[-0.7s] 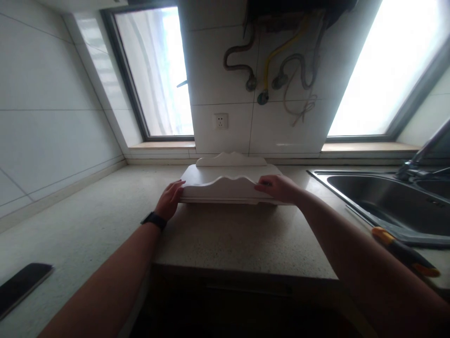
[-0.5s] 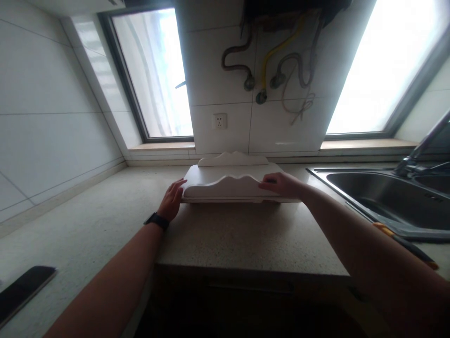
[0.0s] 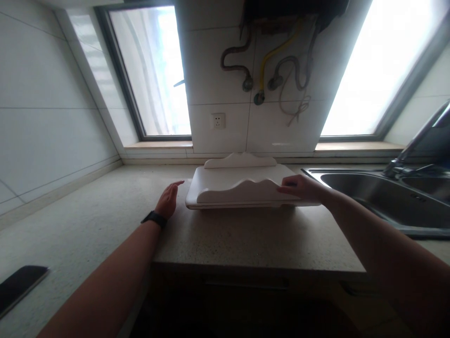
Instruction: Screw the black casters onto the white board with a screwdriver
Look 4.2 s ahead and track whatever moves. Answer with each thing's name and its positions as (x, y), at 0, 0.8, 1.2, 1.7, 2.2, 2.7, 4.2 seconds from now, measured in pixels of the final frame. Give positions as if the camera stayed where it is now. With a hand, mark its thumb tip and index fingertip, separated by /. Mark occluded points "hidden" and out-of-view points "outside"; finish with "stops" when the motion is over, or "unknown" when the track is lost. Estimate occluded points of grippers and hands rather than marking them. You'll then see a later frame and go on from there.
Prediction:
white board with wavy side rails: (247, 184) (250, 184) (260, 179) (272, 183) (294, 194) (300, 204) (313, 184)
left hand: (176, 185)/(183, 182) (194, 191)/(201, 186) (206, 201)/(209, 190) (208, 202)/(208, 189) (228, 210)/(228, 194) (268, 204)/(252, 186) (297, 191)/(286, 184)
right hand: (276, 190)/(287, 194) (288, 194)/(299, 194) (301, 187)/(302, 183) (291, 200)/(307, 206) (300, 227)/(287, 208) (308, 276)/(297, 231) (304, 212)/(297, 198)

